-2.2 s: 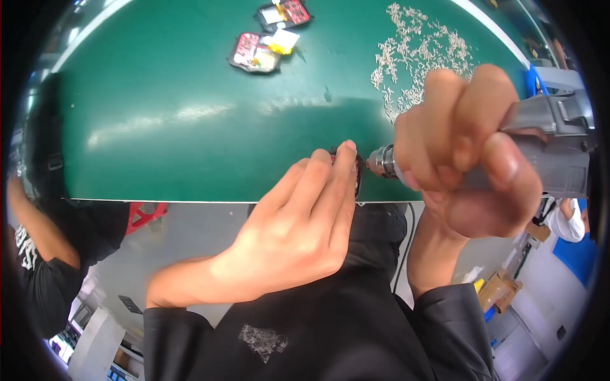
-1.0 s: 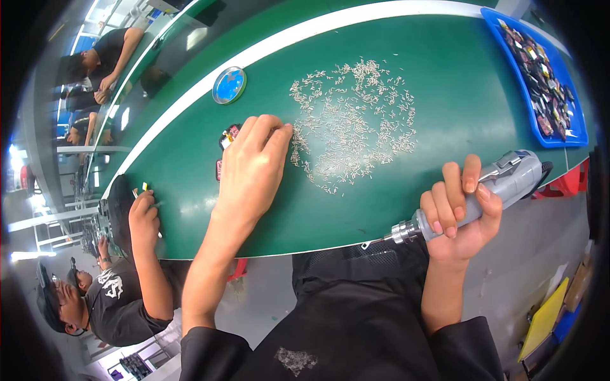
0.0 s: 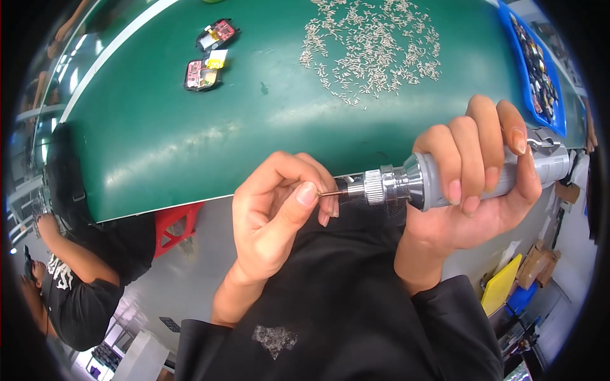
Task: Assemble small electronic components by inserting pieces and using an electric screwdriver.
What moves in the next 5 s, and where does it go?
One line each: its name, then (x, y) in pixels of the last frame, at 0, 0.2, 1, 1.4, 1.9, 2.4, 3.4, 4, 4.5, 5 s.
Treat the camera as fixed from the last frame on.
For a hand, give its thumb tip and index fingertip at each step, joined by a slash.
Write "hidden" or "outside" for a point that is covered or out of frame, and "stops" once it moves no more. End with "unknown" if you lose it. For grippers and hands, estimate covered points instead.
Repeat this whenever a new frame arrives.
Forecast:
grey electric screwdriver: (462, 178) (460, 181) (461, 180) (468, 179) (502, 132) (498, 133) (390, 189) (467, 129) (425, 98) (455, 59)
black casing with red circuit board: hidden hidden hidden hidden hidden outside (299, 119) (305, 140) (306, 139) (308, 149)
tiny silver screw: (319, 194) (319, 200) (329, 198) (342, 188) (389, 133) (417, 133) hidden hidden hidden hidden
left hand: (310, 188)/(319, 191) (310, 194)/(319, 195) (320, 189)/(329, 199) (332, 185)/(334, 187) (368, 122)/(353, 72) outside (286, 152)/(296, 119) (292, 181)/(302, 145) (297, 185)/(307, 149) (299, 182)/(310, 146)
right hand: (536, 165)/(518, 146) (539, 171)/(523, 152) (538, 168)/(522, 150) (536, 168)/(521, 157) (516, 124)/(505, 124) (497, 123)/(485, 125) (359, 191)/(348, 189) (550, 93)/(522, 93) (478, 49)/(451, 63) (432, 61)/(417, 85)

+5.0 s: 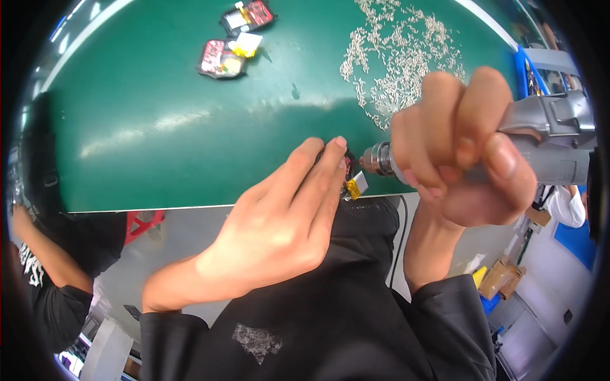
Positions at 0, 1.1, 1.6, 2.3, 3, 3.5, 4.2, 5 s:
grey electric screwdriver: (515, 152) (491, 178) (486, 191) (474, 224) (491, 178) (492, 174) (428, 215) (399, 213)
black casing with red circuit board: (490, 0) (490, 0) (490, 0) (490, 0) (490, 0) outside (301, 163) (327, 161)
tiny silver screw: hidden hidden (358, 176) (366, 221) (419, 175) (425, 176) (303, 255) hidden
left hand: (309, 195)/(330, 163) (315, 61)/(327, 55) (336, 178)/(348, 170) (342, 206)/(343, 211) outside outside (266, 181)/(290, 146) (295, 188)/(312, 151)
right hand: (505, 154)/(474, 153) (503, 171)/(497, 168) (516, 180)/(509, 176) (530, 227)/(521, 213) (495, 169)/(489, 167) (492, 164)/(485, 161) (423, 208)/(410, 205) (350, 210)/(344, 199)

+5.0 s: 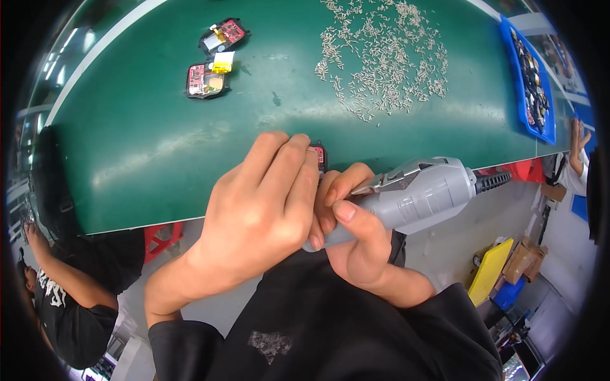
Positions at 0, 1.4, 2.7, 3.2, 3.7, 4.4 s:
grey electric screwdriver: (396, 205) (503, 94) (481, 152) (476, 147) (490, 157) (491, 151)
black casing with red circuit board: (316, 160) (305, 180) (87, 148) stops
left hand: (292, 190)/(301, 152) (285, 204)/(295, 164) unknown
right hand: (343, 206)/(337, 196) (366, 115)/(366, 128) (489, 139)/(480, 137) (496, 137)/(488, 134) (490, 144)/(483, 142) (486, 150)/(476, 150)

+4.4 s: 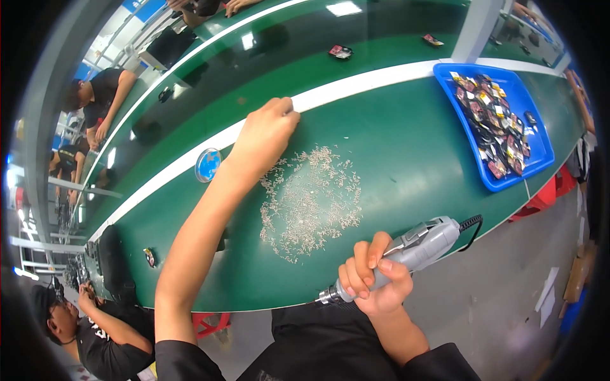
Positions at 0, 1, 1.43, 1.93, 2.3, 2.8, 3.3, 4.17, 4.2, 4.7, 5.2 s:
grey electric screwdriver: (396, 259) (388, 278) (372, 308) (367, 325) (364, 322) (391, 282) (395, 255) (336, 299) (331, 304) (302, 314) (298, 315)
black casing with red circuit board: (340, 51) (340, 51) (340, 51) (340, 51) (340, 51) (340, 51) (340, 51) (248, 289) (249, 290) (256, 296) (253, 299)
tiny silver screw: hidden hidden (294, 316) (295, 323) (295, 323) (298, 306) (301, 288) (270, 327) (266, 330) hidden hidden
left hand: (289, 123)/(293, 116) (298, 308)/(297, 308) (288, 319)/(294, 317) (292, 321)/(298, 323) (301, 315)/(301, 319) (277, 290)/(275, 273) (269, 90)/(258, 76) (259, 301)/(253, 280) (260, 300)/(254, 280) (264, 300)/(261, 285) (265, 311)/(260, 289)
right hand: (385, 262)/(376, 265) (412, 264)/(401, 261) (421, 299)/(409, 297) (410, 327)/(400, 315) (397, 326)/(388, 315) (419, 270)/(406, 269) (395, 250)/(386, 251) (345, 291)/(340, 292) (337, 297)/(333, 297) (283, 313)/(280, 309) (303, 316)/(299, 312)

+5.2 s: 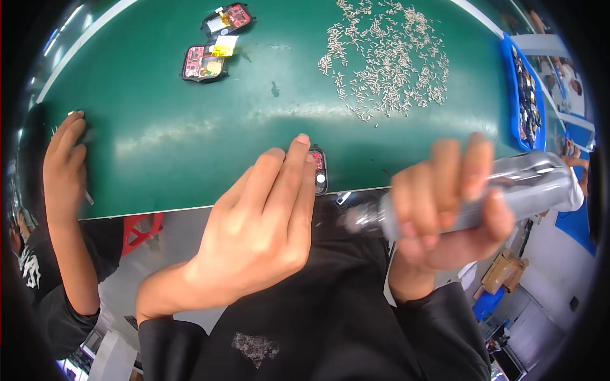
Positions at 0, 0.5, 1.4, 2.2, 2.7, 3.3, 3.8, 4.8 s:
grey electric screwdriver: (467, 198) (441, 135) (503, 152) (490, 167) (490, 179) (486, 211) (487, 208) (487, 155)
black casing with red circuit board: (316, 170) (321, 171) (181, 137) (52, 142) stops
tiny silver screw: hidden hidden hidden hidden (348, 134) (381, 213) (393, 209) (408, 149)
left hand: (287, 202)/(295, 160) (285, 196)/(298, 161) (178, 169)/(175, 127) (308, 58)/(317, 49) (340, 130)/(339, 127) (370, 215)/(378, 205) (375, 209)/(384, 202) outside
right hand: (498, 197)/(472, 192) (513, 105)/(483, 107) (533, 146)/(523, 125) (504, 158)/(499, 155) (511, 168)/(507, 166) (540, 211)/(533, 199) (537, 205)/(530, 194) (499, 147)/(492, 143)

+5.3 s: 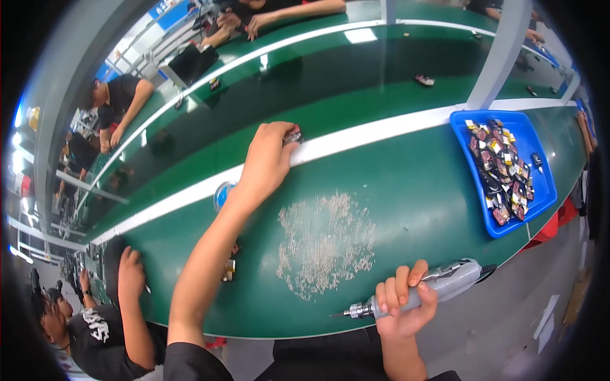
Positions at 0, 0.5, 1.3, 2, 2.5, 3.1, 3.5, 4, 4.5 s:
grey electric screwdriver: (419, 291) (380, 310) (311, 339) (299, 317) (297, 315) (257, 323) (402, 299) (407, 297) (410, 301)
black casing with red circuit board: (292, 135) (266, 314) (266, 319) (266, 318) (264, 318) (255, 325) (161, 285) stops
tiny silver screw: (334, 314) (307, 330) hidden hidden hidden hidden hidden hidden hidden
left hand: (292, 149)/(290, 128) (266, 322)/(270, 304) (275, 328)/(274, 311) (277, 329)/(277, 313) (280, 327)/(278, 313) (274, 327)/(275, 314) (199, 295)/(189, 278) (274, 240)/(275, 234) (268, 247)/(266, 244)
right hand: (425, 284)/(416, 282) (399, 295)/(391, 295) (301, 335)/(297, 332) (301, 310)/(294, 305) (293, 309)/(294, 307) (256, 331)/(259, 320) (423, 286)/(410, 285) (420, 286)/(411, 288) (418, 289)/(409, 292)

